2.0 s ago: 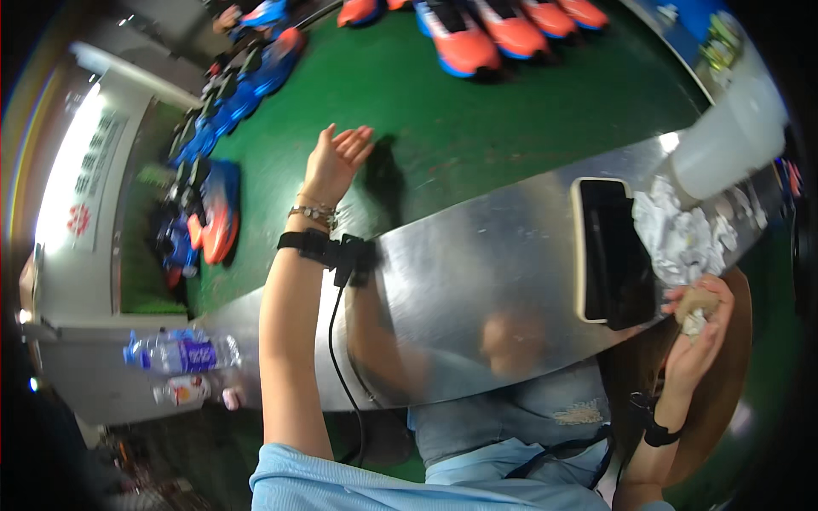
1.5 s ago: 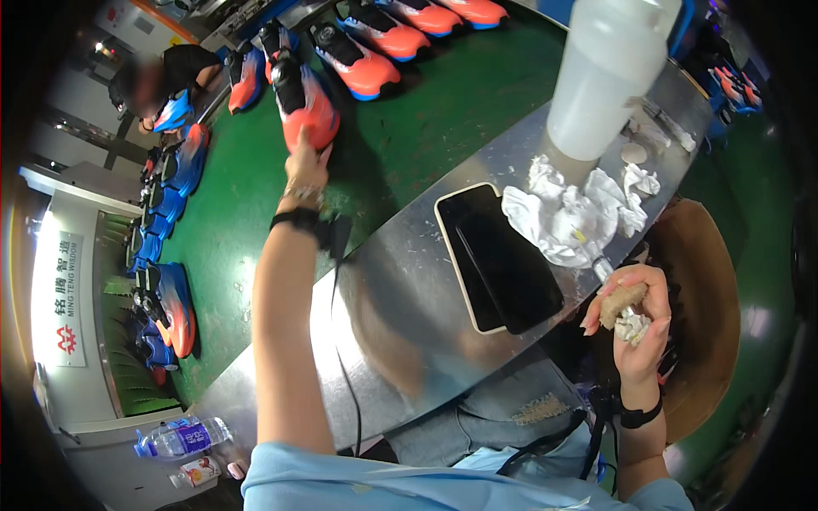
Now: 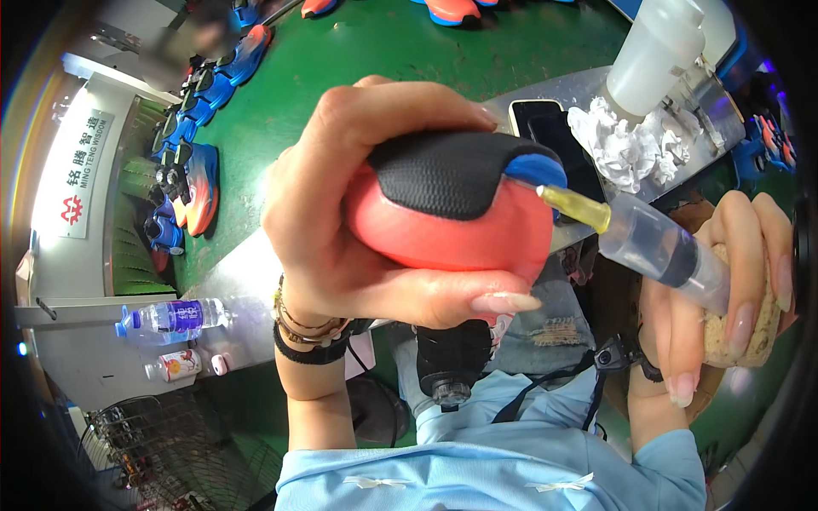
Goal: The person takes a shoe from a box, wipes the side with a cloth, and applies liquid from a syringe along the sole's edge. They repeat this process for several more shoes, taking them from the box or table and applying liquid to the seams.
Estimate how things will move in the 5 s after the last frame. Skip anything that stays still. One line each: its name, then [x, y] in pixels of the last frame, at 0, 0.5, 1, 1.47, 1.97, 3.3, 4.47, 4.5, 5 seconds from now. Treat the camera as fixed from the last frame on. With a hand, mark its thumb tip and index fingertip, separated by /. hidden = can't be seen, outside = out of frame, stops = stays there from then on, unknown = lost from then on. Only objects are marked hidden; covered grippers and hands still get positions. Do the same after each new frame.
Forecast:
syringe with yellow needle and padded plunger: [671, 255] [579, 241] [508, 252] [520, 278] [505, 243] [525, 305] [630, 298] [630, 295] [601, 285]
coral and blue sneaker: [450, 236] [409, 183] [349, 223] [345, 251] [360, 234] [420, 291] [479, 229] [480, 223] [485, 187]
left hand: [526, 335]/[432, 93] [366, 184]/[301, 78] [192, 158]/[228, 144] [211, 174]/[231, 174] [262, 202]/[270, 200] [441, 380]/[465, 331] [520, 245]/[537, 202] [519, 239]/[536, 198] [504, 189]/[533, 197]
right hand: [771, 290]/[753, 282] [726, 250]/[677, 265] [627, 238]/[567, 268] [613, 258]/[558, 292] [571, 238]/[526, 248] [632, 296]/[567, 313] [691, 423]/[683, 388] [695, 422]/[688, 387] [625, 416]/[619, 354]

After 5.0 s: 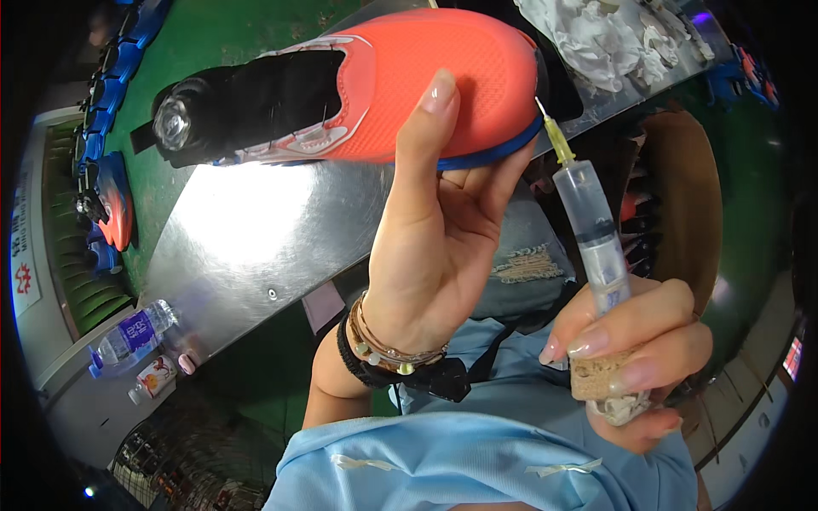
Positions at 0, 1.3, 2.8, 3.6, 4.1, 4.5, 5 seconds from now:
syringe with yellow needle and padded plunger: [597, 243] [657, 97] [654, 100] hidden [625, 169] [470, 155] [460, 206]
coral and blue sneaker: [358, 92] [118, 192] stops
coral and blue sneaker: hidden outside [271, 323] [238, 238] [212, 174] [183, 165] [242, 181]
left hand: [404, 88]/[467, 96] [131, 121]/[144, 108] [216, 375]/[217, 346] unknown
right hand: [623, 462]/[626, 372] [711, 175]/[682, 105] [709, 139]/[670, 87] unknown

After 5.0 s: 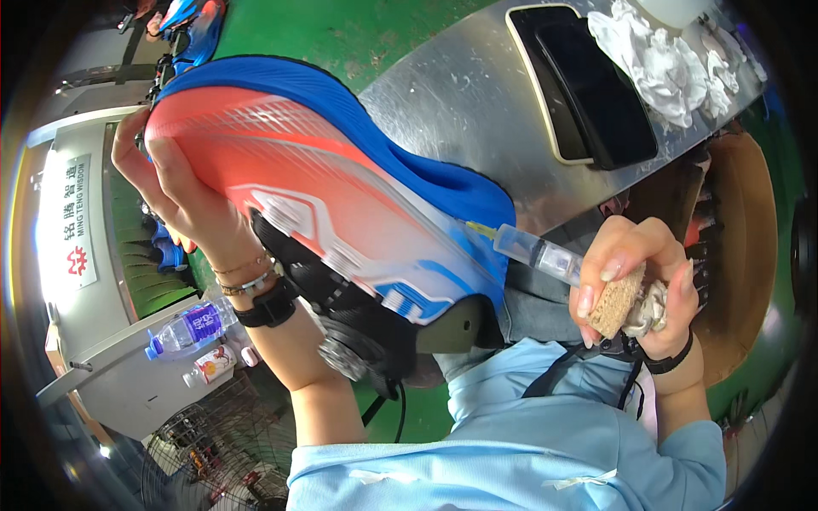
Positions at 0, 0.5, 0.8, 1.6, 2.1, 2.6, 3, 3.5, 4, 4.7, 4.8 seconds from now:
syringe with yellow needle and padded plunger: [550, 259] [548, 247] [522, 211] [499, 255] [546, 314] [681, 311] [691, 301] [675, 297] [657, 315] [734, 177] [729, 147]
coral and blue sneaker: [339, 211] [348, 212] [357, 189] [412, 267] [425, 275] [478, 231] [480, 207] [454, 157] [451, 139] [195, 170] [191, 167]
left hand: [148, 135]/[144, 109] [216, 156]/[209, 152] [243, 206]/[242, 210] [431, 372]/[436, 342] [465, 375]/[484, 310] [544, 295]/[566, 227] [561, 249]/[572, 179] [509, 163]/[554, 168] [502, 156]/[558, 145] [193, 214]/[200, 199] [193, 183]/[205, 167]
right hand: [710, 263]/[596, 268] [648, 263]/[575, 264] [612, 224]/[535, 221] [611, 227]/[535, 248] [684, 301]/[595, 318] unknown

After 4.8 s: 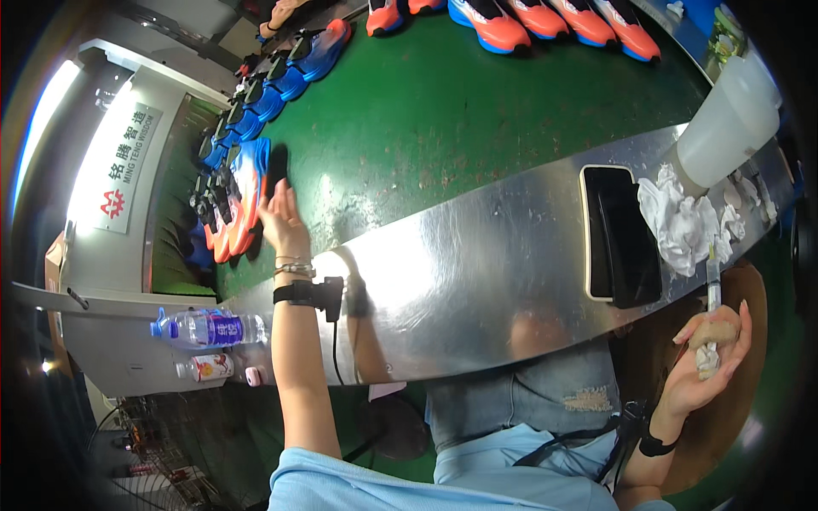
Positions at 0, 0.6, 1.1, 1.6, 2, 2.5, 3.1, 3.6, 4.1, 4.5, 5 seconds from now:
syringe with yellow needle and padded plunger: [713, 291] [715, 276] [716, 294] [714, 305] [678, 437] [678, 412] [593, 384] [551, 375] [564, 364] [552, 328] [536, 330]
coral and blue sneaker: [491, 24] [499, 10] [545, 134] [407, 383] outside [493, 401] [441, 351] [413, 307] [413, 303] [427, 280] [442, 333]
left hand: [264, 199]/[278, 189] [492, 21]/[493, 38] [402, 211]/[418, 191] [300, 404]/[301, 383] [447, 448]/[367, 297] [510, 503]/[505, 300] [375, 407]/[314, 185] [243, 204]/[267, 173] [277, 201]/[301, 191] [308, 255]/[327, 247] [390, 414]/[404, 400]
right hand: [738, 363]/[741, 296] [748, 343]/[726, 301] [738, 332]/[720, 297] [739, 321]/[722, 285] unknown

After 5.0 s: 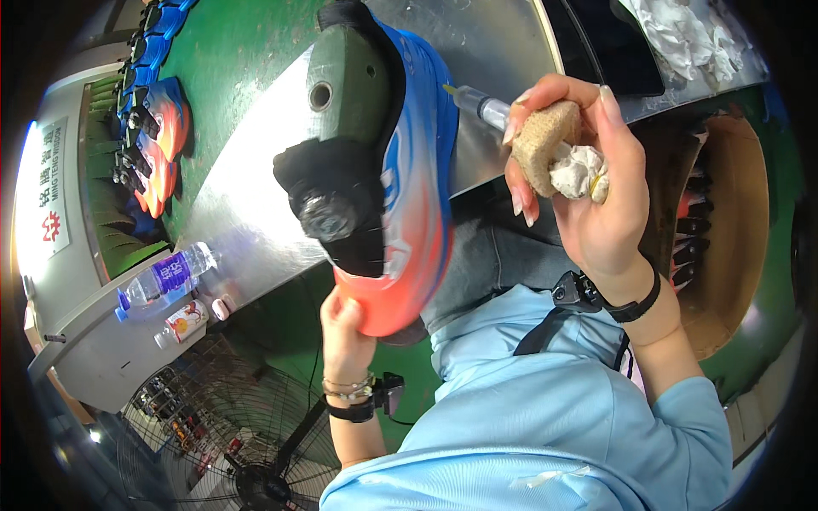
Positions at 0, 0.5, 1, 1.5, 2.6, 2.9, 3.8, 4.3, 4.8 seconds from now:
syringe with yellow needle and padded plunger: [498, 115] [537, 199] [689, 251] [703, 231] [674, 212] [667, 217] [727, 112] [729, 96] [720, 95]
coral and blue sneaker: [377, 172] [396, 183] [456, 136] [466, 107] [455, 35] [452, 24] [177, 114] stops
left hand: [347, 301]/[364, 278] [435, 318]/[447, 253] [535, 228]/[562, 154] [573, 146]/[581, 85] [556, 31]/[588, 55] [549, 21]/[584, 44] [223, 5]/outside outside [295, 307]/[314, 278]
right hand: [614, 94]/[524, 108] [683, 168]/[601, 205] unknown

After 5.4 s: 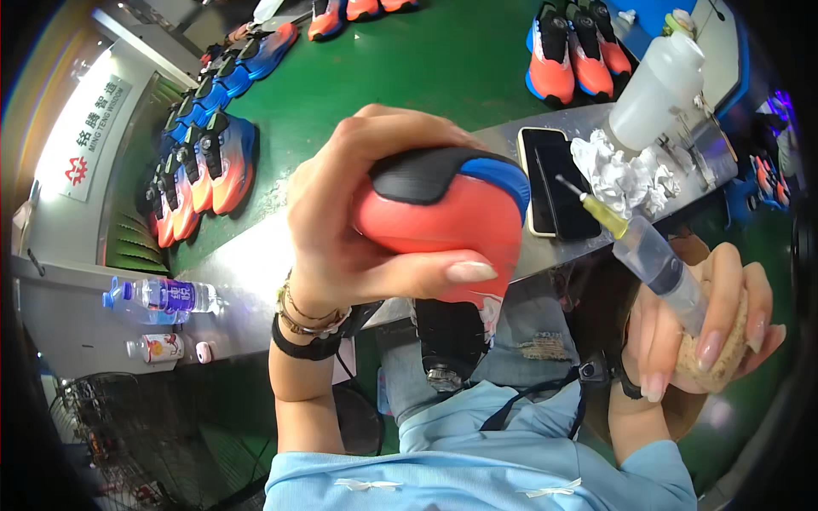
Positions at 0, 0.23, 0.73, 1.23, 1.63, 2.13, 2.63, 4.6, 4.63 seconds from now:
syringe with yellow needle and padded plunger: [665, 275] [665, 269] [630, 252] [551, 241] [528, 268] [526, 260] [505, 236] [615, 291] [613, 290]
coral and blue sneaker: [441, 243] [490, 210] [493, 170] [427, 177] [382, 209] [381, 226] [380, 229] [514, 226] [515, 221]
left hand: [477, 288]/[425, 126] [527, 303]/[488, 114] [519, 263]/[457, 74] [329, 127]/[316, 60] [256, 116]/[280, 99] [273, 124]/[290, 122] [266, 246]/[277, 238] [544, 242]/[554, 220] [544, 235]/[554, 216]
right hand: [769, 337]/[736, 326] [779, 302]/[749, 310] [738, 270]/[707, 298] [655, 246]/[628, 218] [628, 267]/[569, 272] [598, 263]/[552, 271] [557, 241]/[521, 233] [656, 364]/[651, 331] [655, 363]/[650, 331]

